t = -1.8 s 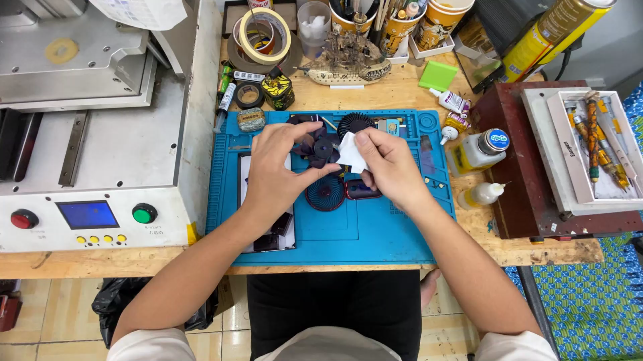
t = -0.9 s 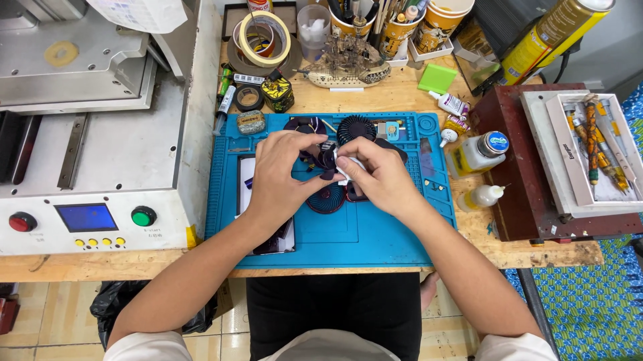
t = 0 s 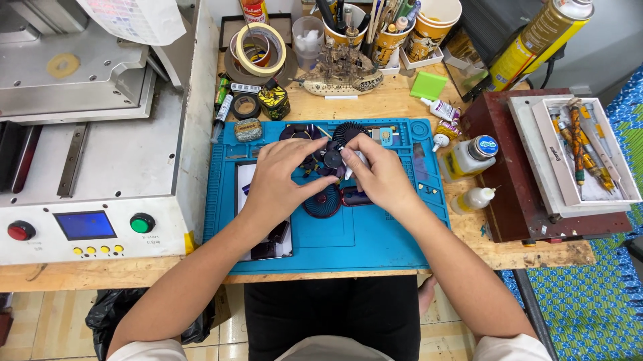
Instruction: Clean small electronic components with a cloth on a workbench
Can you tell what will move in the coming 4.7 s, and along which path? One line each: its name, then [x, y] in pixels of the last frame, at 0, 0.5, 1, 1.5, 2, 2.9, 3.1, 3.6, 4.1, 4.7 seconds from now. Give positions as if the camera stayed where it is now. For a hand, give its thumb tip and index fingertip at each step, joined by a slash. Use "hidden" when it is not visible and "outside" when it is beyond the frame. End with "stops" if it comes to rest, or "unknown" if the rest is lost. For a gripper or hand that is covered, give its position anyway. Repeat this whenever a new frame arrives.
dark purple fan blade: [331, 159] [328, 159] [328, 161] [328, 163] [326, 163] [330, 168] [330, 169] [327, 167] [318, 157] [323, 161]
small white cloth: [353, 162] [347, 165] [343, 150] [346, 149] [339, 163] [346, 178] [344, 177] [343, 174] [328, 151] [339, 168]
left hand: [332, 178]/[327, 139] [332, 178]/[325, 139] [331, 178]/[325, 140] [331, 178]/[325, 141] [332, 178]/[325, 140] [332, 183]/[327, 149] [332, 185]/[327, 148] [328, 184]/[325, 146] [322, 175]/[313, 137] [327, 178]/[322, 139]
right hand: [347, 151]/[345, 160] [347, 149]/[339, 162] [352, 144]/[345, 151] [360, 137]/[349, 143] [347, 153]/[339, 146] [345, 165]/[334, 163] [342, 162]/[338, 169] [341, 158]/[341, 169] [331, 145]/[330, 153] [339, 151]/[335, 159]

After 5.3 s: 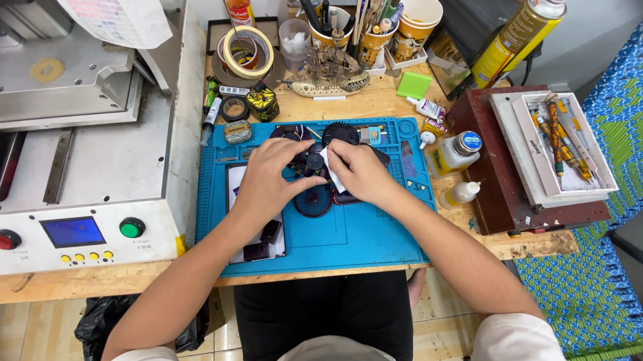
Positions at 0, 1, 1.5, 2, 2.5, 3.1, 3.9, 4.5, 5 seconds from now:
small white cloth: [333, 169] [328, 159] [327, 163] [328, 165] [324, 162] [320, 159] [323, 161] stops
right hand: [328, 152]/[331, 166] [329, 151]/[332, 165] [328, 149]/[330, 164] [326, 147]/[332, 166] [326, 150]/[329, 165] [324, 151]/[325, 163] [326, 148]/[333, 167] [326, 149]/[333, 168] [324, 151]/[326, 153]

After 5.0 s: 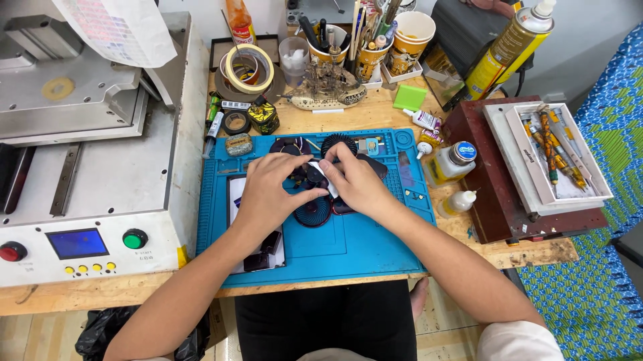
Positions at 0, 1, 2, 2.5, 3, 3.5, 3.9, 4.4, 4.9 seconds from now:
dark purple fan blade: [314, 174] [313, 175] [314, 174] [315, 176] [301, 161] [300, 160] [305, 168] [309, 172] [311, 172]
small white cloth: [325, 176] [320, 171] [326, 177] [328, 175] [334, 165] [328, 168] [324, 176] stops
left hand: [320, 192]/[310, 157] [318, 192]/[309, 158] [321, 194]/[311, 158] [318, 197]/[313, 156] [312, 182]/[295, 144] [313, 182]/[294, 146] [316, 186]/[299, 154] [316, 189]/[302, 157] [318, 191]/[310, 152]
right hand: [323, 163]/[325, 164] [327, 169]/[320, 175] [324, 163]/[327, 176] [328, 160]/[337, 177] [345, 140]/[352, 171] [336, 163]/[321, 160] [320, 171]/[319, 172] [322, 171]/[315, 179] [325, 163]/[327, 176]

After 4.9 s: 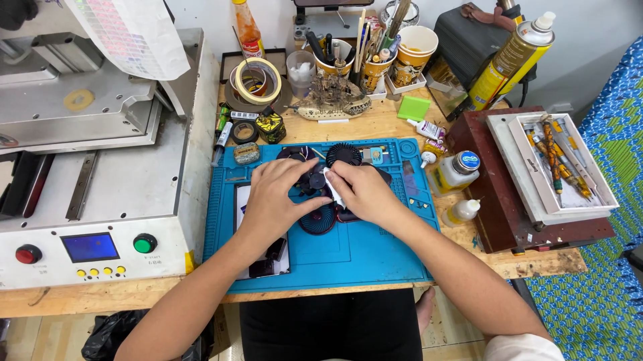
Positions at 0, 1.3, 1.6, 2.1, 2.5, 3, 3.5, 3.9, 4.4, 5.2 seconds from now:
right hand: [331, 173]/[333, 185] [331, 169]/[337, 188] [329, 176]/[324, 173] [329, 172]/[321, 174] [328, 175]/[326, 169] [329, 175]/[324, 173] stops

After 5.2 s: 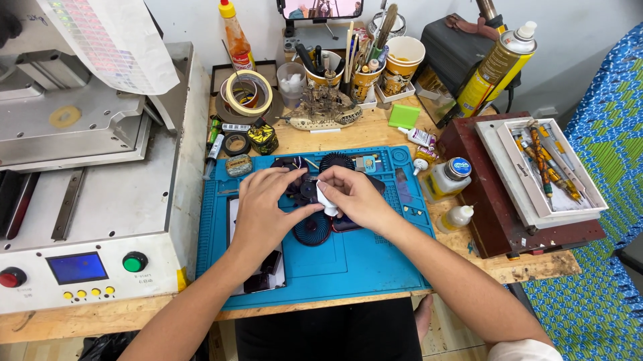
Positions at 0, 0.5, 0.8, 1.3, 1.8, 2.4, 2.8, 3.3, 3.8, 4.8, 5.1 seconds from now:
small white cloth: [327, 199] [329, 199] [328, 199] [326, 200] [324, 198] [327, 197] [325, 194] [326, 189] [322, 187] [323, 189] [326, 195]
right hand: [323, 186]/[315, 186] [325, 184]/[313, 183] [324, 186]/[315, 183] [323, 185]/[314, 183] [322, 184]/[315, 182] [324, 178]/[325, 196] [320, 184]/[314, 186] [321, 186]/[316, 193] [327, 179]/[323, 187] [321, 186]/[312, 189] [326, 184]/[327, 203]

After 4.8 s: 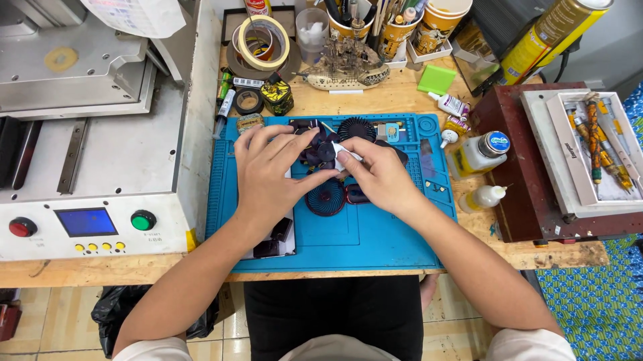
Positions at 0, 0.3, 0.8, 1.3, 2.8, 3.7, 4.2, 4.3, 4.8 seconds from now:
dark purple fan blade: [323, 152] [325, 153] [329, 155] [312, 140] [328, 158] stops
small white cloth: [342, 156] [344, 163] [349, 159] [383, 124] [342, 155] [338, 164] [349, 161] [349, 162] [344, 163]
left hand: [333, 167]/[317, 131] [333, 169]/[317, 132] [335, 176]/[324, 135] [323, 160]/[302, 122] [335, 176]/[321, 139] [333, 174]/[317, 134] [334, 178]/[327, 130] [331, 175]/[327, 137] [334, 175]/[333, 136]
right hand: [340, 153]/[329, 155] [345, 151]/[344, 172] [345, 152]/[342, 163] [393, 109]/[354, 108] [343, 154]/[332, 154] [341, 154]/[343, 177] [343, 157]/[344, 170] [343, 155]/[347, 171] [339, 159]/[336, 159]

